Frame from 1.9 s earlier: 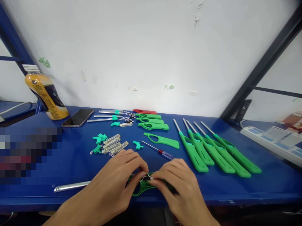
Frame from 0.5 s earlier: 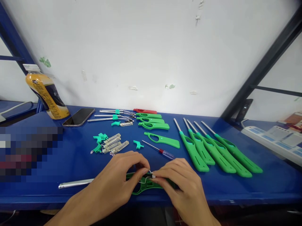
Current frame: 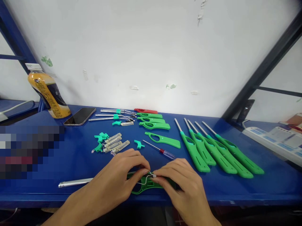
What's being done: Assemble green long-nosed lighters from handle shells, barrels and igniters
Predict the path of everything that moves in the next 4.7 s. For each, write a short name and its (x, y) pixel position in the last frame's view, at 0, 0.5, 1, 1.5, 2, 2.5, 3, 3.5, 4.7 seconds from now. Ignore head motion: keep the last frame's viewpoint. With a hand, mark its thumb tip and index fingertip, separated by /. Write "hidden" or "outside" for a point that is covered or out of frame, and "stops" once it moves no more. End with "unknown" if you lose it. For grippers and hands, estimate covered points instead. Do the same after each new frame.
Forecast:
metal barrel with teal collar and wires: (79, 182) (78, 182) (78, 181) (83, 175) (92, 166) stops
left hand: (146, 167)/(150, 175) (148, 177)/(151, 174) (148, 177)/(152, 177) (150, 178)/(155, 179) (149, 172)/(154, 179) (150, 170)/(156, 174) (150, 170)/(154, 178) (151, 167)/(154, 175) (151, 166)/(151, 174)

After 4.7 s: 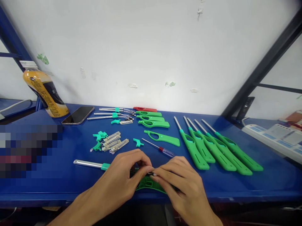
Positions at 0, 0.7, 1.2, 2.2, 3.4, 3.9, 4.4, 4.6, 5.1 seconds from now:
left hand: (150, 164)/(150, 173) (150, 169)/(156, 175) (147, 175)/(158, 175) (151, 170)/(149, 180) (151, 168)/(151, 177) (152, 170)/(152, 179) (151, 172)/(153, 180) (152, 173)/(153, 181) (151, 175)/(152, 182)

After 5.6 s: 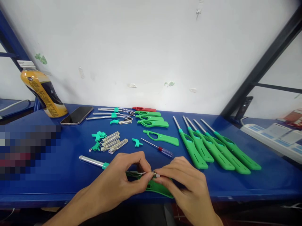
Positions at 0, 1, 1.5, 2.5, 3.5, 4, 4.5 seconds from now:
left hand: (150, 174)/(149, 181) (150, 171)/(150, 179) (151, 169)/(151, 178) (151, 166)/(151, 176) (151, 168)/(151, 176) (150, 166)/(151, 175) (151, 166)/(153, 173)
right hand: (155, 176)/(155, 177) (158, 174)/(154, 176) (158, 172)/(156, 177) (159, 172)/(154, 174) stops

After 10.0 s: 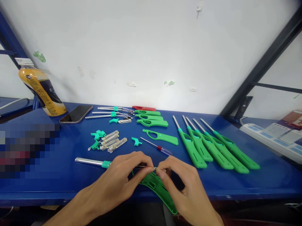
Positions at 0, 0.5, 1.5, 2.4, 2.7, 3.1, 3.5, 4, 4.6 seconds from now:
small white plastic connector: (157, 170) (157, 169) hidden hidden (165, 168) (158, 166) stops
left hand: (149, 165)/(153, 172) (150, 165)/(154, 171) (152, 168)/(155, 173) (155, 169)/(158, 168) (155, 170)/(157, 168) (154, 167)/(156, 166) (153, 167)/(156, 165) (153, 167)/(157, 166) (155, 169)/(157, 165)
right hand: (160, 171)/(158, 180) (159, 167)/(155, 174) (159, 167)/(156, 175) (164, 161)/(158, 158) (160, 167)/(162, 170) (160, 167)/(157, 169) stops

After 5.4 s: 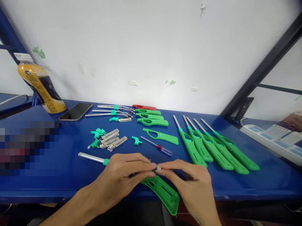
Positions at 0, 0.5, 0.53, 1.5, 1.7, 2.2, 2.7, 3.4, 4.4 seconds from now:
left hand: (157, 171)/(160, 169) (154, 175)/(161, 175) (154, 175)/(161, 176) (153, 173)/(159, 171) (153, 173)/(159, 172) (153, 174)/(160, 175) (152, 173)/(157, 175) (157, 173)/(159, 172) (153, 170)/(158, 168)
right hand: (158, 167)/(158, 171) (158, 170)/(158, 173) (158, 170)/(158, 173) (157, 168)/(157, 175) (157, 167)/(156, 175) (161, 168)/(155, 174) (158, 172)/(155, 178) (160, 168)/(158, 174) (160, 170)/(157, 175)

